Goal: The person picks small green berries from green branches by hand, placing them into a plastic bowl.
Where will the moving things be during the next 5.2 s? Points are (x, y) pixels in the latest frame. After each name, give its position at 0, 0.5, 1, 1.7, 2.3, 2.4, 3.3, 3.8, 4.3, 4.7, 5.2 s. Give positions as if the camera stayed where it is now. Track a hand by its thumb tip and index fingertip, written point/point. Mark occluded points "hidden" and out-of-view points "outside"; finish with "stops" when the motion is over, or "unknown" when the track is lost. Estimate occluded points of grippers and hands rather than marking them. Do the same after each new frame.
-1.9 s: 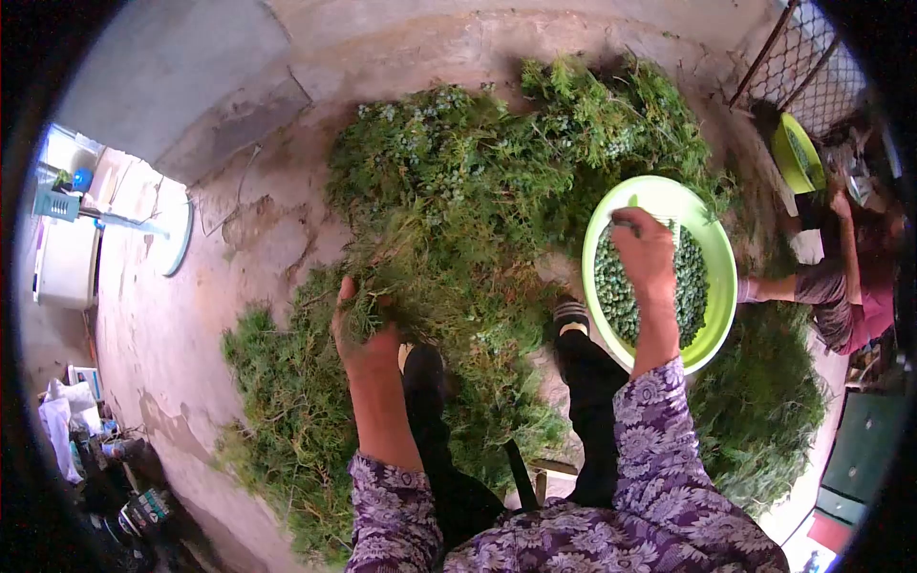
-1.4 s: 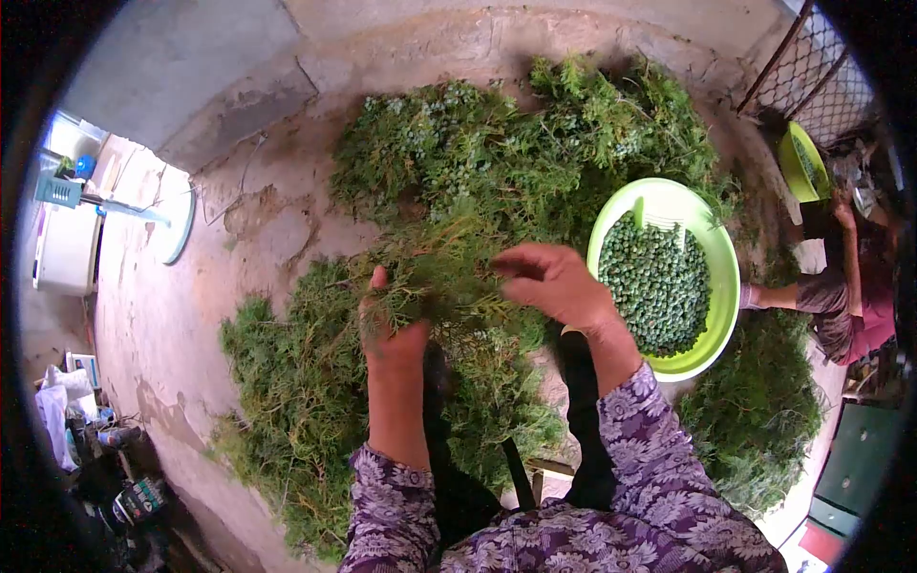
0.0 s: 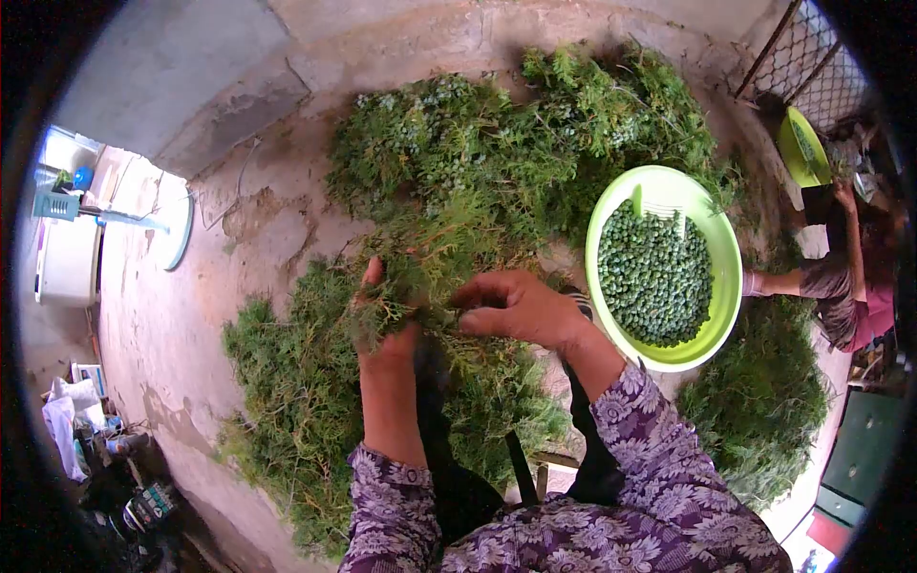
large green cypress branch: (427, 266) (425, 272) (425, 269) (421, 271) (418, 270) (417, 272) (395, 267) (402, 268) (415, 267) (431, 248) (420, 224)
left hand: (373, 268)/(388, 256) (379, 266)/(401, 255) (369, 264)/(399, 249) (359, 263)/(381, 249) (358, 264)/(381, 249) (367, 267)/(385, 250) (330, 272)/(341, 265) (338, 272)/(347, 265) (363, 257)/(389, 247) (357, 261)/(399, 237) (408, 274)/(439, 241)
right hand: (466, 319)/(454, 308) (447, 335)/(435, 306) (449, 333)/(439, 304) (483, 289)/(480, 280) (460, 336)/(453, 321) (459, 337)/(453, 324) (528, 256)/(512, 263) (650, 222)/(667, 201) (453, 326)/(448, 300) (476, 298)/(473, 283) (499, 291)/(483, 278)

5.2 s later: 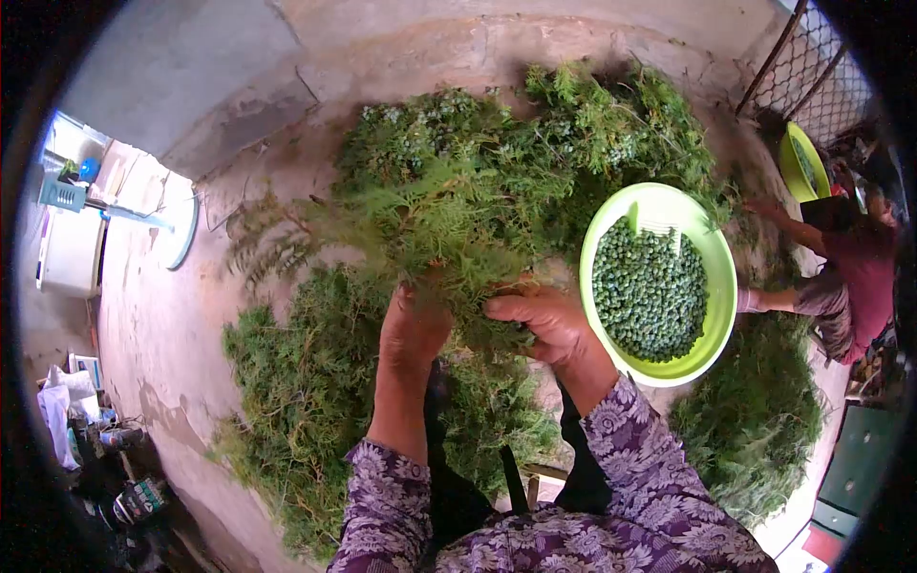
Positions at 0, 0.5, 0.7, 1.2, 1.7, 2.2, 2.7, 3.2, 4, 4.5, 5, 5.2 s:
large green cypress branch: (415, 236) (434, 220) (437, 220) (418, 254) (421, 258) (416, 261) (392, 266) (395, 257) (415, 262) (402, 238) (377, 248) (277, 280)
left hand: (402, 283)/(434, 253) (446, 278)/(448, 257) (458, 293)/(461, 267) (390, 258)/(411, 249) (407, 260)/(419, 257) (403, 262)/(410, 264) (360, 265)/(370, 269) (397, 262)/(384, 266) (406, 266)/(399, 269) (356, 290)/(385, 275) (359, 297)/(380, 269) (268, 292)/(290, 279)
right hand: (487, 302)/(474, 289) (492, 293)/(477, 288) (487, 296)/(471, 294) (519, 255)/(486, 273) (446, 322)/(447, 278) (450, 323)/(459, 303) (478, 306)/(477, 309) (505, 265)/(503, 263) (469, 301)/(472, 308) (539, 251)/(532, 246) (684, 244)/(698, 225) (656, 240)/(667, 225)

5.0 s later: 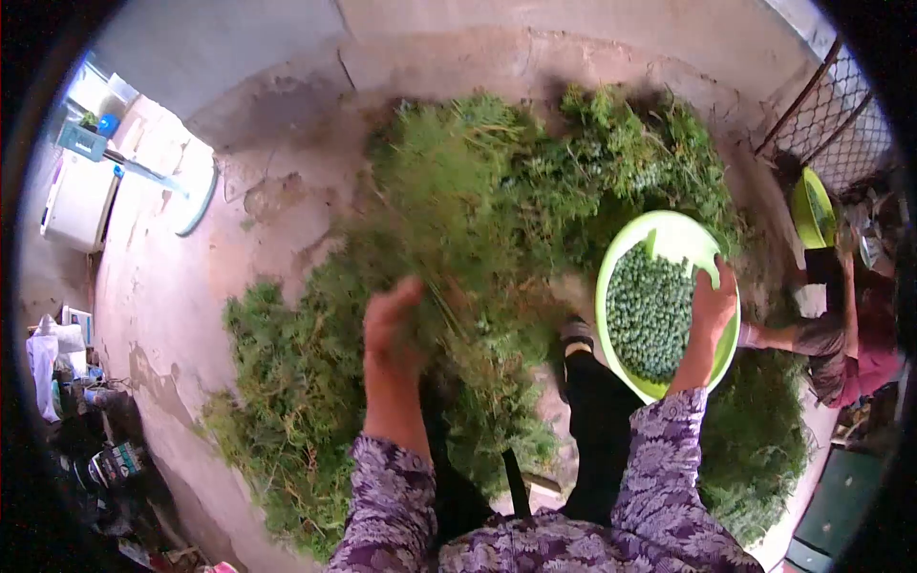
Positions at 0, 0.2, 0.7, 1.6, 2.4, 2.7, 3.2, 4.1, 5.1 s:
large green cypress branch: (430, 236) (313, 255) hidden hidden hidden hidden hidden hidden hidden
small cypress sprig with berries: hidden hidden hidden hidden (573, 550) (553, 533) (584, 515) (526, 499) (549, 514)
left hand: (408, 282)/(427, 258) (303, 266)/(326, 256) (301, 276)/(343, 259) (381, 269)/(409, 264) (593, 563)/(595, 529) (520, 543)/(531, 512) (564, 520)/(578, 496) (491, 508)/(492, 479) (520, 525)/(525, 496)
right hand: (703, 272)/(717, 256) (679, 265)/(690, 253) (531, 332)/(536, 322) (518, 344)/(522, 348) (626, 564)/(600, 558) (673, 559)/(663, 552) outside/(630, 568) (658, 529)/(660, 526) (595, 552)/(588, 539)

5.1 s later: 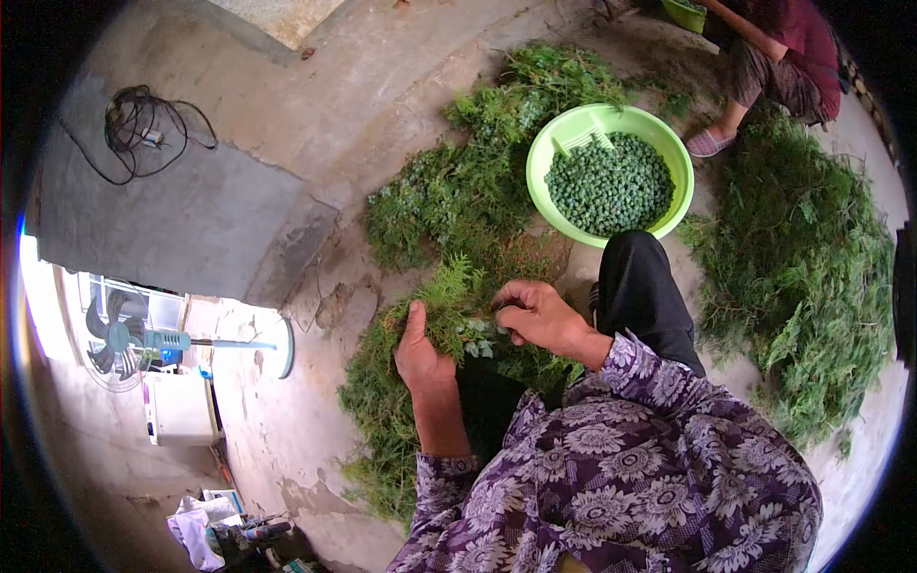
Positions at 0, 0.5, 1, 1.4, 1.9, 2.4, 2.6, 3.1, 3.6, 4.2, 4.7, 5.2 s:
small cypress sprig with berries: (457, 307) (460, 306) (421, 306) (445, 304) (420, 307) (447, 315) (408, 327) (436, 292) (450, 289) (440, 288) (440, 286) (448, 284)
left hand: (415, 304)/(426, 296) (414, 300)/(423, 292) (380, 302)/(391, 293) (402, 300)/(411, 292) (382, 305)/(393, 297) (447, 324)/(428, 303) (456, 343)/(454, 330) (440, 365)/(444, 299) (443, 302)/(439, 292) stops
right hand: (500, 315)/(493, 310) (513, 321)/(497, 307) (524, 327)/(514, 327) (487, 321)/(488, 325) (541, 270)/(524, 271) (569, 209)/(562, 213) (505, 309)/(494, 315) (479, 348)/(470, 321) (497, 325)/(496, 283) (489, 324)/(497, 306) (490, 322)/(494, 312) (505, 332)/(486, 316)

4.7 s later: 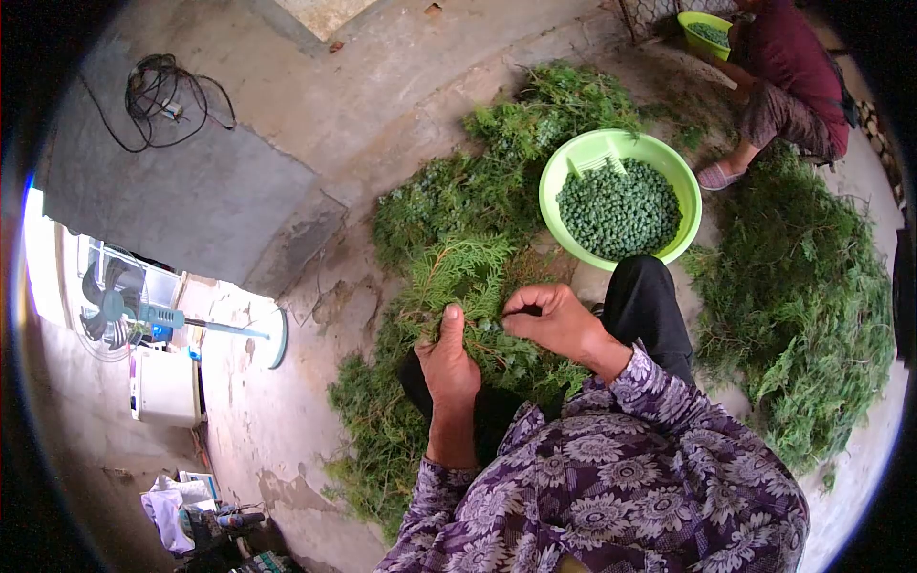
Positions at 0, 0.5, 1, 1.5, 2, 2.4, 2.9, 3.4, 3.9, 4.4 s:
small cypress sprig with berries: (458, 289) (465, 288) (470, 296) (466, 305) (476, 298) (448, 319) (466, 320) (469, 311) (476, 315) (481, 310)
left hand: (459, 311)/(456, 302) (461, 306)/(457, 302) (464, 307)/(459, 305) (458, 309)/(454, 302) (473, 309)/(476, 306) (412, 310)/(428, 308) (434, 310)/(449, 303) (440, 310)/(450, 299) (467, 321)/(470, 306) (486, 327)/(479, 303)
right hand: (504, 329)/(508, 320) (517, 340)/(502, 322) (519, 336)/(510, 320) (527, 308)/(520, 298) (500, 327)/(504, 324) (537, 296)/(527, 296) (504, 320)/(488, 314) (506, 328)/(494, 314) (517, 311)/(503, 311) (516, 308)/(514, 306)

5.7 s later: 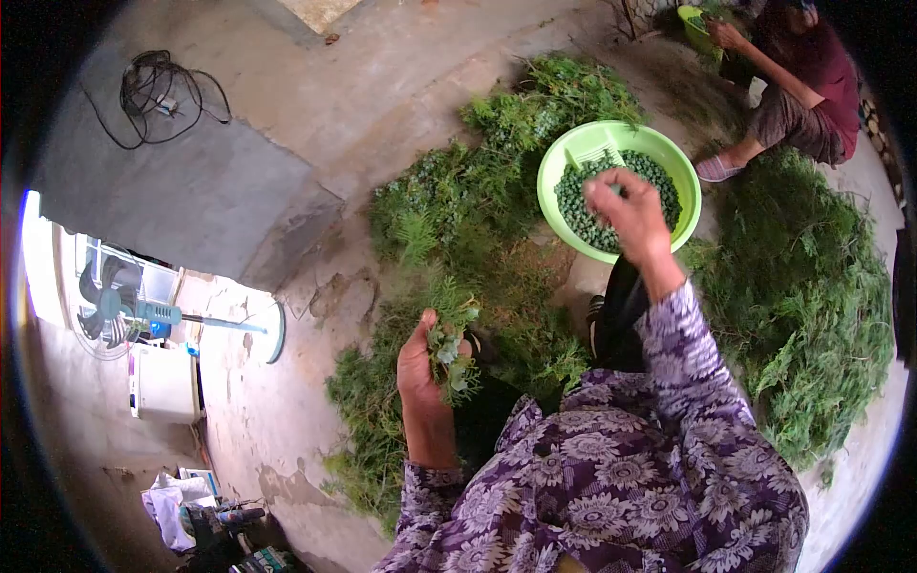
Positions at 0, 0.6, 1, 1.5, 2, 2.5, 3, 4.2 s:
small cypress sprig with berries: (446, 318) (467, 308) (424, 309) (439, 297) (446, 293) (463, 290) (458, 285) (456, 325)
left hand: (423, 314)/(437, 318) (449, 300)/(462, 307) (419, 302)/(429, 306) (451, 304)/(433, 287) (459, 303)/(441, 288) (473, 306)/(461, 292) (466, 298)/(455, 286) (431, 304)/(440, 327)
right hand: (589, 190)/(590, 187) (499, 318)/(497, 303) (526, 341)/(512, 342) (492, 326)/(488, 328) (495, 337)/(480, 321) (497, 344)/(494, 333) (492, 342)/(491, 322) (569, 249)/(563, 230)

